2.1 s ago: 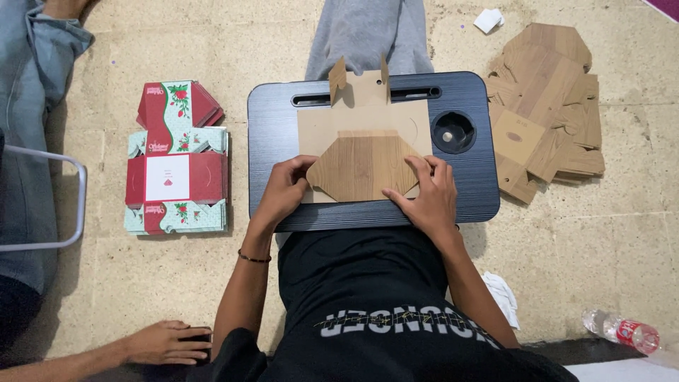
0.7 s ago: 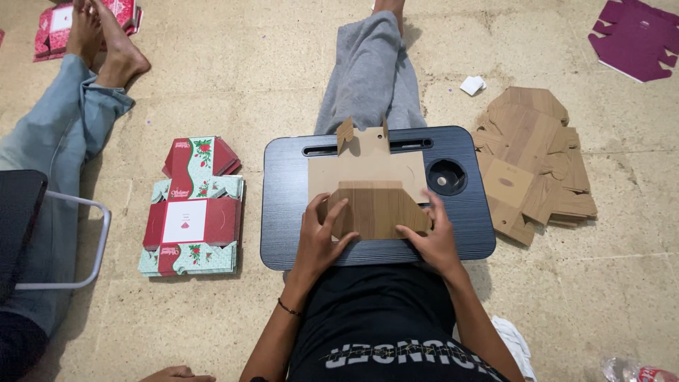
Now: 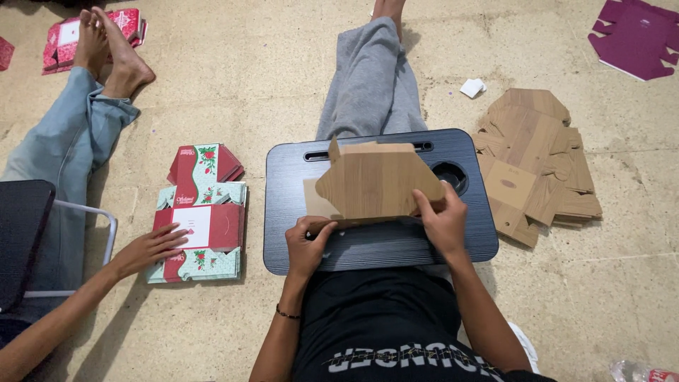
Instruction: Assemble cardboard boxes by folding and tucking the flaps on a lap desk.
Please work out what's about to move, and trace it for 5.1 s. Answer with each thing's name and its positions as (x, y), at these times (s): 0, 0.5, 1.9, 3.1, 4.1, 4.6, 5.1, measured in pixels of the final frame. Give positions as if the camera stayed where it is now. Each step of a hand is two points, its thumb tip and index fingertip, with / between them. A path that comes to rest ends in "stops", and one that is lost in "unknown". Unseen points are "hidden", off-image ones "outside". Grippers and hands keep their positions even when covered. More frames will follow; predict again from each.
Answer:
brown wood-grain cardboard box: (371, 188) (366, 193) (363, 193) (366, 193) (338, 194) (331, 187) (330, 186)
left hand: (337, 223)/(331, 220) (328, 217)/(319, 223) (365, 234)/(344, 198) (365, 236)/(321, 196) (342, 248)/(320, 198) (290, 220)/(284, 210) (296, 219)/(296, 215)
right hand: (412, 190)/(423, 186) (400, 175)/(410, 168) (371, 230)/(380, 203) (383, 228)/(409, 190) (386, 221)/(386, 219) (388, 171)/(403, 167) (379, 182)/(370, 153)

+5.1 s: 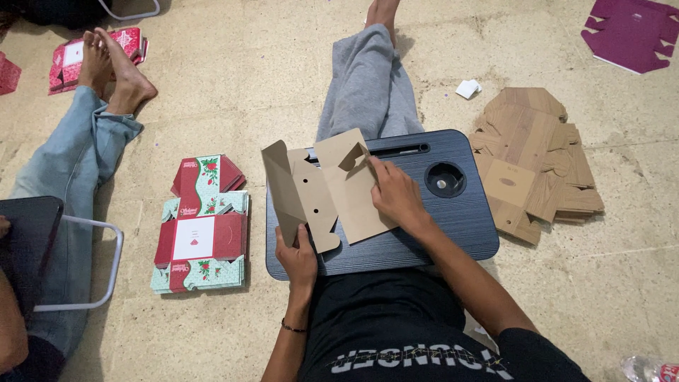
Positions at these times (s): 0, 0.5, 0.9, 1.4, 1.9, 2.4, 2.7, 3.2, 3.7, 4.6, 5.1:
brown wood-grain cardboard box: (331, 193) (336, 196) (333, 192) (341, 197) (342, 199) (340, 201) (348, 202) (370, 195) (370, 198) (373, 216) (367, 219)
left hand: (299, 227)/(299, 223) (304, 229)/(303, 224) (304, 226)/(305, 225) (310, 228)/(306, 229) (303, 220)/(308, 218) (308, 220)/(304, 218) (294, 225)/(275, 214) (348, 237)/(330, 212) (291, 233)/(283, 230) (365, 278)/(361, 265) (359, 261)/(367, 250)
right hand: (379, 187)/(370, 159) (387, 184)/(344, 149) (371, 188)/(368, 172) (359, 206)/(353, 180) (395, 195)/(384, 182) (362, 225)/(390, 194) (414, 193)/(422, 192) (441, 198)/(449, 191) (439, 204)/(472, 187) (419, 279)/(410, 253) (403, 254)/(398, 247)

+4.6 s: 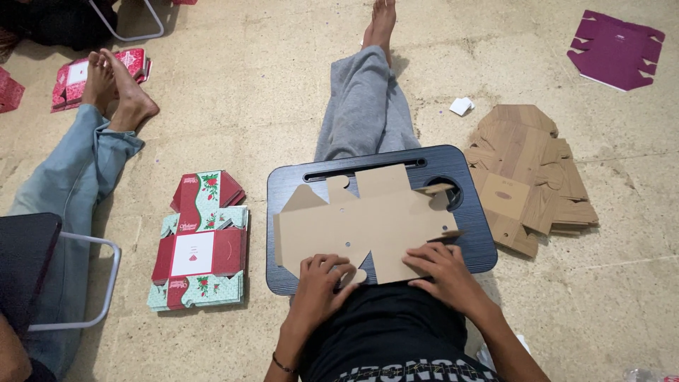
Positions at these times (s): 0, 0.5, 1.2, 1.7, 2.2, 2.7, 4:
brown wood-grain cardboard box: (366, 224) (360, 226) (362, 223) (358, 220) (352, 217) (356, 215) (341, 215)
left hand: (358, 284)/(355, 272) (353, 267)/(360, 256) (370, 269)/(385, 257) (376, 254)/(379, 257) (367, 249)/(369, 259) (365, 251)/(376, 244) (357, 247)/(365, 248)
right hand: (411, 285)/(402, 259) (395, 260)/(391, 253) (390, 264)/(379, 255) (392, 255)/(379, 252) (390, 251)/(382, 248) (387, 250)/(381, 246) (382, 240)/(373, 238)

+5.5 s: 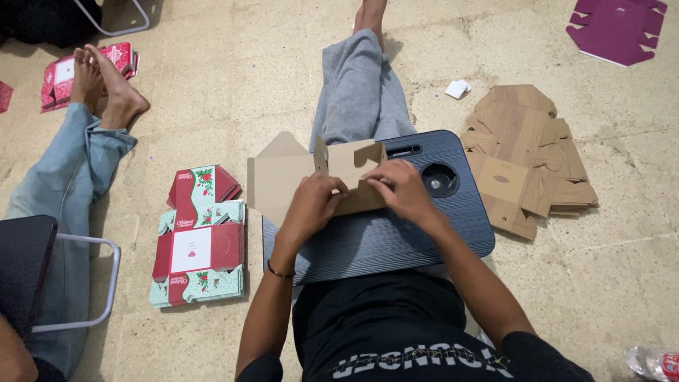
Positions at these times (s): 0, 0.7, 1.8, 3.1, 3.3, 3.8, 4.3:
brown wood-grain cardboard box: (327, 177) (333, 167) (360, 180) (362, 182) (363, 182) stops
left hand: (341, 195)/(346, 195) (345, 199)/(356, 196) (336, 238)/(338, 218) (336, 232)/(339, 231) (333, 232)/(336, 229) (349, 239)/(351, 238) (331, 227)/(331, 227)
right hand: (368, 182)/(365, 179) (365, 206)/(361, 202) (376, 243)/(371, 239) (354, 224)/(354, 226) (355, 223)/(352, 225) (364, 222)/(358, 202) (403, 201)/(397, 203)

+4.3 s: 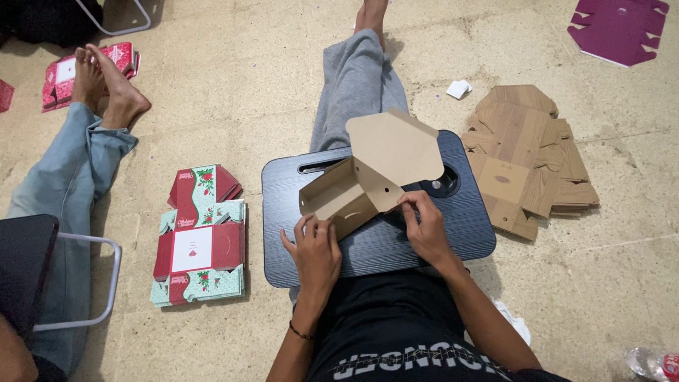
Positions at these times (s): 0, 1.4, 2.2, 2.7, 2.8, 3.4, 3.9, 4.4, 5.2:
brown wood-grain cardboard box: (368, 178) (383, 182) (385, 191) (384, 189) (384, 189) (377, 186) (363, 195) (371, 184) (377, 189)
left hand: (332, 228)/(332, 228) (357, 230)/(358, 225) (360, 232)/(359, 231) (362, 235)/(363, 233) (365, 237)/(365, 234) (358, 229)/(359, 222) (311, 210)/(302, 198) (312, 209)/(310, 197) (333, 157)/(331, 157)
right hand: (405, 202)/(399, 204) (376, 217)/(373, 216) (373, 224)/(369, 224) (376, 220)/(371, 220) (369, 226)/(364, 227) (370, 229)/(357, 212) (385, 216)/(380, 200) (408, 210)/(413, 210) (420, 170)/(419, 161)

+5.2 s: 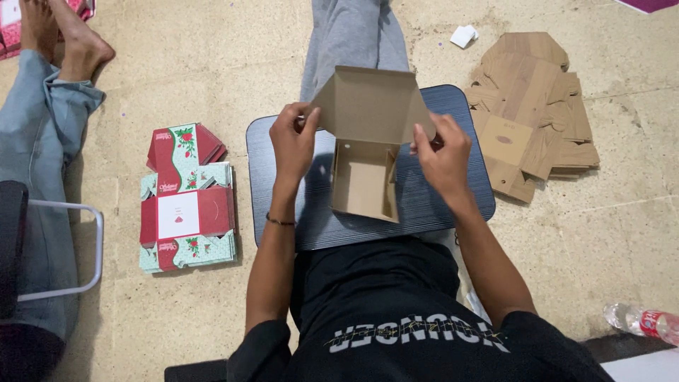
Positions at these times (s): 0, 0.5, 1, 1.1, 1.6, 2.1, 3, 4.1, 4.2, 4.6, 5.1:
brown wood-grain cardboard box: (367, 146) (358, 173) (355, 173) (354, 173) (353, 172) (363, 171) (368, 173) (362, 152) (360, 148) (357, 150) (361, 145)
left hand: (318, 110)/(316, 110) (323, 166)/(326, 168) (315, 167)/(319, 175) (313, 169)/(318, 176) (316, 174)/(320, 180) (329, 182)/(329, 187) (327, 183)/(327, 185) (374, 193)/(358, 179) (369, 187)/(366, 183) (355, 181)/(356, 180) (354, 186)/(364, 177)
right hand: (416, 125)/(415, 116) (400, 160)/(401, 148) (402, 164)/(400, 151) (401, 164)/(399, 151) (401, 165)/(398, 154) (391, 165)/(389, 184) (400, 163)/(413, 192) (407, 185)/(411, 190) (405, 180)/(408, 183) (371, 185)/(386, 149) (391, 152)/(392, 143)

